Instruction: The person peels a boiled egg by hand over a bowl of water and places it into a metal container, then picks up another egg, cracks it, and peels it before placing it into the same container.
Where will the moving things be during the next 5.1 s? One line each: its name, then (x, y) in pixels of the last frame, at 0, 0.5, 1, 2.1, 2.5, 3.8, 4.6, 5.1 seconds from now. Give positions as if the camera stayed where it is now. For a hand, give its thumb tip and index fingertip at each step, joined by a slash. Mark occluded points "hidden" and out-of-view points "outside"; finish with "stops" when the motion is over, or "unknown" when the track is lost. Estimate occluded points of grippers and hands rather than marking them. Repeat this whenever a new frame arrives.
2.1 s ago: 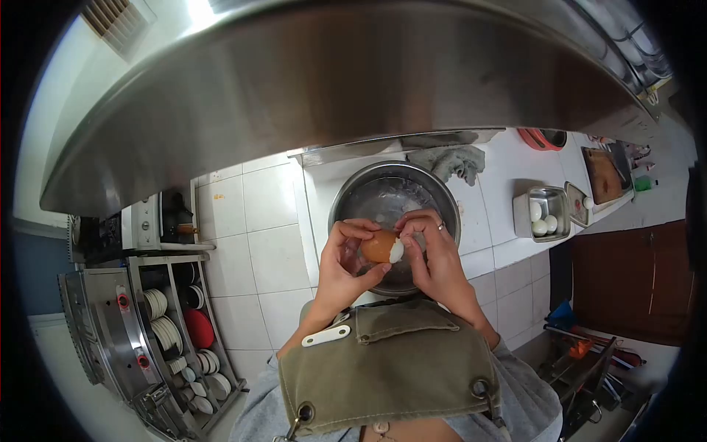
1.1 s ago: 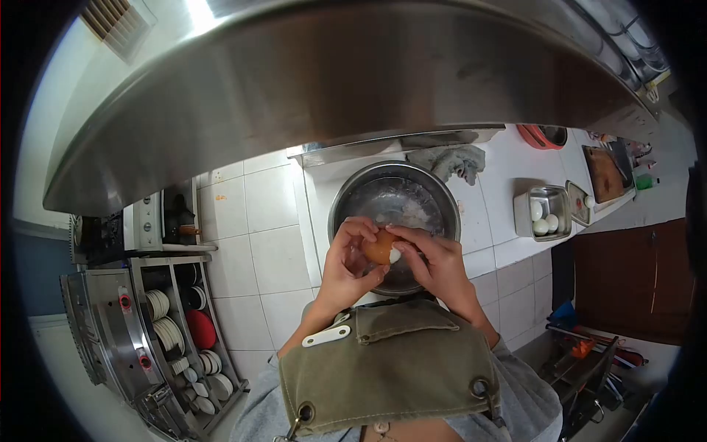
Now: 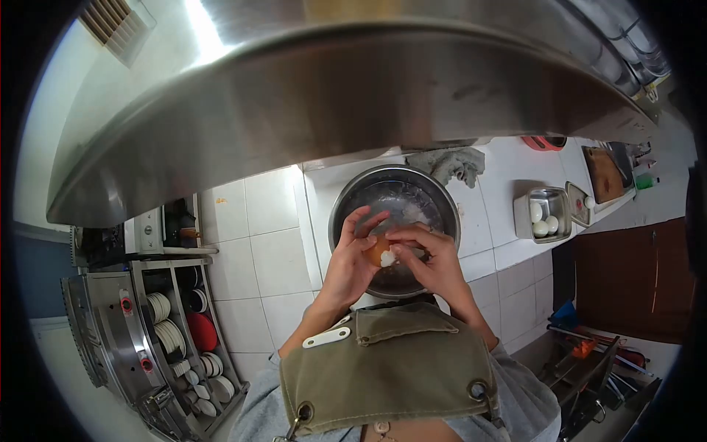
left hand: (370, 239)/(370, 207) (365, 235)/(360, 206) (371, 242)/(365, 209) (362, 227)/(356, 205) (360, 231)/(350, 206) (366, 239)/(353, 207) (352, 234)/(357, 204) (365, 240)/(366, 207)
right hand: (398, 246)/(390, 235) (384, 257)/(382, 235) (390, 259)/(384, 240) (385, 248)/(388, 223) (389, 249)/(385, 229) (397, 249)/(395, 234) (407, 241)/(403, 229) (383, 263)/(383, 238)

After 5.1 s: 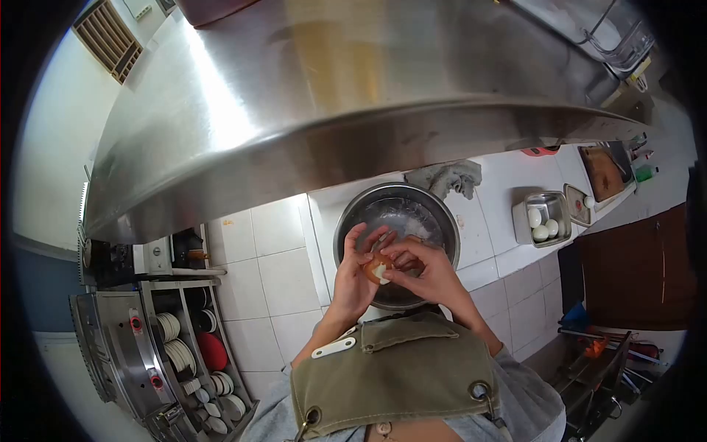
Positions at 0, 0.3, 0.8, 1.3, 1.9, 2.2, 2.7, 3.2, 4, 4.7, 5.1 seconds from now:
boiled egg: (379, 270) (381, 269) (378, 270) (363, 272) (382, 258) (382, 261) (390, 254) (384, 252) (388, 257) (390, 258) (381, 251)
left hand: (368, 255)/(368, 223) (369, 256)/(368, 224) (377, 258)/(364, 222) (351, 261)/(355, 217) (383, 250)/(367, 226) (398, 272)/(385, 244) (400, 274)/(389, 236) (393, 273)/(383, 234) (395, 277)/(390, 238) (397, 277)/(388, 241) (390, 272)/(371, 236)
right hand: (385, 276)/(384, 252) (391, 263)/(388, 251) (394, 264)/(392, 252) (405, 255)/(397, 248) (393, 263)/(387, 242) (398, 261)/(392, 245) (411, 250)/(412, 242) (415, 249)/(408, 244) (403, 258)/(401, 238) (407, 258)/(404, 241) (408, 252)/(401, 242)

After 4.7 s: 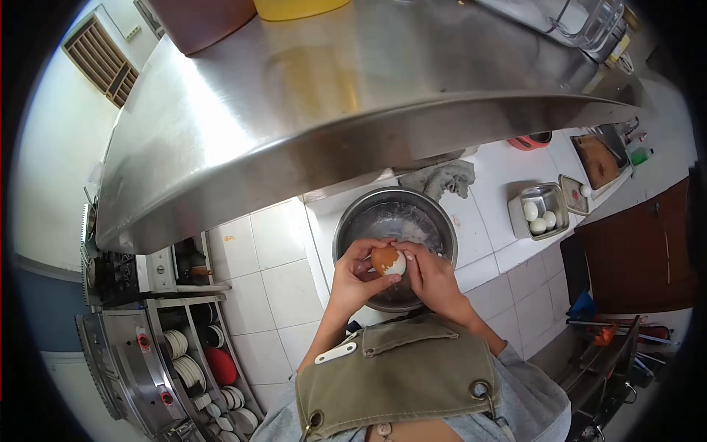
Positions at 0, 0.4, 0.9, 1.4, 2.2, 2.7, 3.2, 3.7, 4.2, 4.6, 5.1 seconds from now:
boiled egg: (388, 261) (379, 254) (378, 264) (371, 261) (380, 262) (382, 263) (379, 265) (381, 270) (377, 270) (376, 268) (388, 265)
left hand: (396, 279)/(384, 244) (389, 274)/(367, 240) (373, 257)/(376, 240) (363, 247)/(369, 239) (379, 255)/(373, 241) (377, 254)/(379, 242) (374, 263)/(385, 247) (386, 270)/(388, 248) (375, 279)/(385, 249) (372, 279)/(380, 246) (392, 260)/(392, 247)
right hand: (404, 259)/(400, 243) (404, 254)/(397, 244) (397, 263)/(391, 255) (392, 266)/(388, 247) (397, 262)/(392, 244) (407, 253)/(400, 241) (397, 262)/(391, 245) (397, 269)/(388, 254) (393, 272)/(388, 251) (395, 268)/(393, 257) (405, 254)/(403, 246)

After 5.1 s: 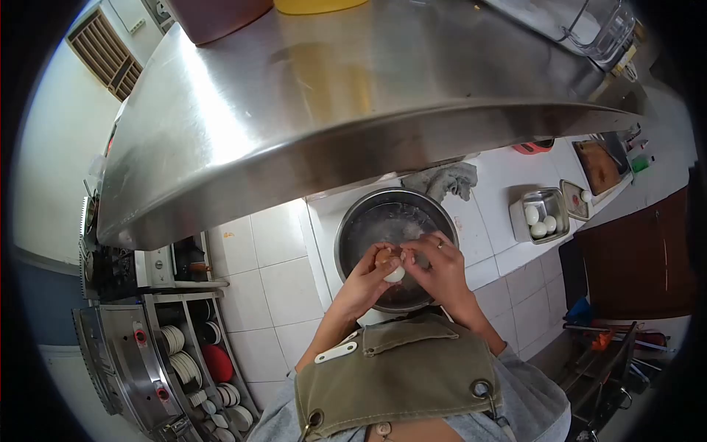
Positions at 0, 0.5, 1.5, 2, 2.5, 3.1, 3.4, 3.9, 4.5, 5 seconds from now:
boiled egg: (390, 265) (387, 259) (391, 268) (385, 259) (387, 262) (381, 263) (373, 263) (380, 262) stops
left hand: (394, 260)/(394, 247) (401, 276)/(392, 238) (403, 291)/(397, 249) (401, 277)/(389, 240) (401, 278)/(387, 242) (381, 280)/(383, 237) (380, 271)/(390, 243) (381, 273)/(389, 242) (390, 269)/(395, 240) (383, 268)/(391, 238)
right hand: (407, 254)/(406, 246) (403, 262)/(399, 242) (415, 252)/(412, 239) (404, 263)/(401, 248) (405, 259)/(408, 249) (415, 249)/(417, 241) (425, 245)/(425, 236) (394, 268)/(396, 245) (398, 267)/(395, 246) (400, 257)/(397, 244)

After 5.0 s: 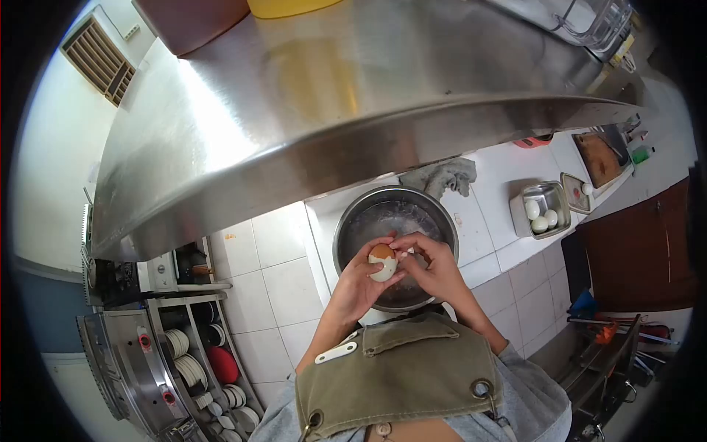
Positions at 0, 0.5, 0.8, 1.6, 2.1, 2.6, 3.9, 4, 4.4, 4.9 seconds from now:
boiled egg: (382, 262) (382, 260) (381, 262) (394, 257) (393, 256) (395, 257) (396, 256) (397, 256) (395, 255) (390, 260)
left hand: (382, 268)/(389, 237) (393, 270)/(394, 239) (392, 270)/(391, 239) (391, 258)/(389, 240) (401, 265)/(387, 242) (400, 267)/(390, 242) (403, 269)/(397, 246) (403, 270)/(398, 243) (403, 273)/(393, 236) (388, 273)/(383, 247)
right hand: (399, 256)/(395, 244) (397, 263)/(396, 243) (395, 262)/(395, 249) (404, 254)/(405, 237) (406, 253)/(406, 239) (416, 247)/(412, 237) (414, 249)/(406, 234) (416, 247)/(407, 234) (423, 242)/(416, 223) (431, 247)/(420, 229)

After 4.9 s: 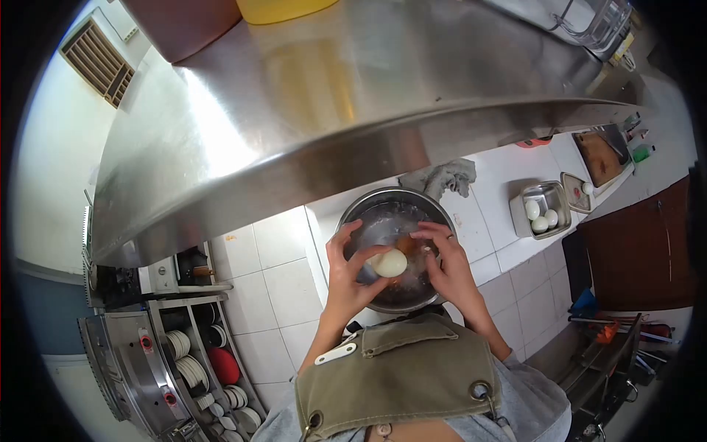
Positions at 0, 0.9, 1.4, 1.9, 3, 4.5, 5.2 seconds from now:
boiled egg: (389, 262) (378, 246) (388, 250) (387, 244) (382, 250) (355, 225) (491, 214)
left hand: (387, 275)/(382, 249) (368, 249)/(383, 249) (368, 237)/(398, 254) (374, 241)/(388, 240) (365, 255)/(360, 237) (338, 224)/(353, 213) (387, 266)/(383, 230)
right hand: (430, 249)/(419, 231) (424, 254)/(411, 229) (401, 262)/(394, 229) (401, 262)/(395, 230) (392, 262)/(382, 237) (409, 276)/(401, 266) (488, 221)/(493, 201)

